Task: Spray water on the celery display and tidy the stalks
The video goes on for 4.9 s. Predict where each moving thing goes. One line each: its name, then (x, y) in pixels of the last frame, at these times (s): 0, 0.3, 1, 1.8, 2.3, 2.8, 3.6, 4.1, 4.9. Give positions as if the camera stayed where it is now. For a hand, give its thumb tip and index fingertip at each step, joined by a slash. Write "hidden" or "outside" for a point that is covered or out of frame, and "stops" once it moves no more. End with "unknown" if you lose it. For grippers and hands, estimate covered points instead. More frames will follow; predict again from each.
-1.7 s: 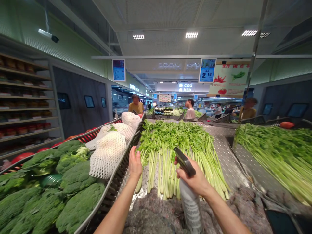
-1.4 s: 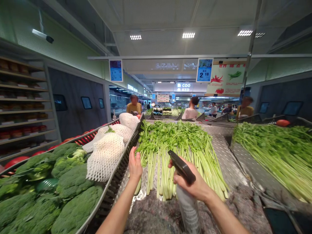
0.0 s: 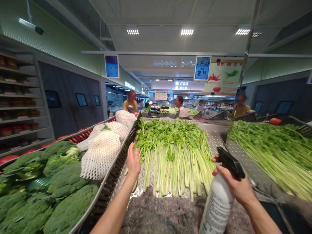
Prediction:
white spray bottle with black trigger: (219, 198) (232, 201) (220, 199) (213, 179) (214, 195) (218, 210) (194, 208) (181, 217) (191, 198)
left hand: (136, 150)/(135, 143) (136, 148)/(136, 142) (145, 140)/(144, 135) (144, 132)/(143, 127) (154, 146)/(152, 138) (141, 154)/(140, 145) (132, 149)/(132, 141) (132, 149)/(133, 141) (145, 146)/(146, 139)
right hand: (218, 166)/(214, 157) (229, 167)/(227, 161) (211, 157)/(210, 155) (210, 146)/(209, 141) (214, 158)/(213, 150) (219, 171)/(217, 162) (189, 167)/(187, 156) (168, 177)/(166, 166) (188, 159)/(188, 155)

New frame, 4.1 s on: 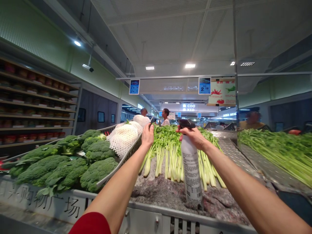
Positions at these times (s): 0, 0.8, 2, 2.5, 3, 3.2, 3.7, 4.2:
white spray bottle with black trigger: (191, 164) (200, 166) (226, 174) (229, 164) (232, 188) (219, 190) (229, 188) (224, 187)
left hand: (151, 125)/(151, 123) (161, 124)/(161, 122) (164, 133)/(164, 132) (167, 133)/(166, 131) (164, 134)/(164, 132) (165, 135)/(165, 133) (162, 136)/(162, 134) (165, 132)/(165, 130)
right hand: (179, 131)/(178, 128) (194, 131)/(195, 130) (215, 136)/(216, 133) (225, 119)/(225, 116) (229, 130)/(227, 127) (210, 132)/(210, 131) (228, 131)/(227, 130) (216, 131)/(216, 129)

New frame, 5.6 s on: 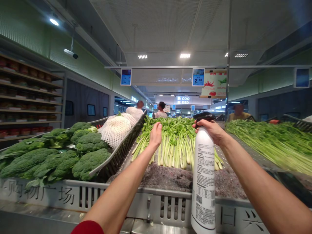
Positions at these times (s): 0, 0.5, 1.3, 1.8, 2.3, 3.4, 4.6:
white spray bottle with black trigger: (204, 174) (199, 172) (193, 169) (202, 147) (212, 151) (189, 150) (203, 159)
left hand: (160, 124)/(161, 122) (153, 129)/(152, 127) (146, 128)/(147, 127) (156, 115)/(157, 115) (162, 117)/(163, 117) (151, 121)/(152, 120) (163, 124)/(163, 123)
right hand: (197, 124)/(196, 122) (186, 124)/(186, 123) (188, 121)/(186, 119) (199, 112)/(200, 109) (210, 115)/(212, 112) (183, 117)/(181, 114) (195, 126)/(197, 125)

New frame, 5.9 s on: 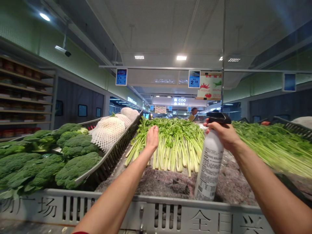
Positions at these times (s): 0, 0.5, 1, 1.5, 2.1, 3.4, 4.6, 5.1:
white spray bottle with black trigger: (211, 161) (187, 154) (168, 154) (163, 155) (175, 154) (199, 158) (179, 155) (193, 156)
left hand: (156, 127)/(157, 126) (150, 125)/(151, 125) (147, 122)/(148, 122) (146, 123)/(147, 123) (145, 125)/(147, 125) (153, 124)/(154, 124) (145, 124)/(147, 124) (151, 125)/(153, 125)
right hand: (208, 123)/(208, 120) (180, 119)/(180, 115) (162, 122)/(164, 121) (155, 124)/(156, 122) (174, 122)/(175, 120) (200, 124)/(202, 122) (168, 128)/(165, 124) (189, 123)/(189, 120)

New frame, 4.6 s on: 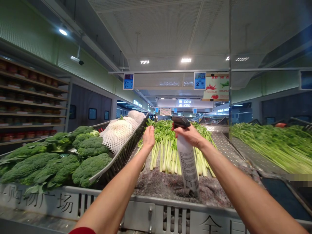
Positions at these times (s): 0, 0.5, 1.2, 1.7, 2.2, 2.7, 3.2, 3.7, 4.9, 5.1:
white spray bottle with black trigger: (187, 158) (200, 159) (216, 166) (219, 167) (219, 167) (211, 163) (207, 158) (197, 156) (192, 155) (219, 162)
left hand: (152, 127)/(154, 127) (158, 128)/(159, 127) (160, 128)/(162, 127) (161, 127)/(162, 127) (163, 127)/(164, 127) (158, 125)/(159, 125) (157, 125)/(159, 125) (155, 123)/(157, 123) (145, 124)/(147, 124) (150, 126)/(152, 125)
right hand: (175, 130)/(172, 127) (196, 126)/(196, 123) (211, 128)/(212, 126) (218, 130)/(220, 129) (217, 131)/(219, 130) (204, 127)/(205, 125) (204, 122)/(205, 119) (191, 121)/(191, 118) (188, 119)/(188, 116) (216, 121)/(216, 116)

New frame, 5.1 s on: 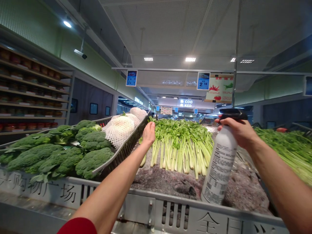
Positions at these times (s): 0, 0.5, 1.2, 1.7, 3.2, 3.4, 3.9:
white spray bottle with black trigger: (221, 161) (238, 171) (236, 170) (235, 169) (235, 170) (235, 170) (223, 164)
left hand: (153, 123)/(155, 123) (161, 127)/(162, 127) (174, 145)/(172, 140) (192, 188)/(195, 180) (155, 139)/(153, 134) stops
right hand: (220, 121)/(220, 117) (235, 134)/(236, 130) (231, 133)/(232, 130) (230, 132)/(230, 130) (229, 133)/(230, 130) (229, 134)/(230, 131) (221, 124)/(220, 122)

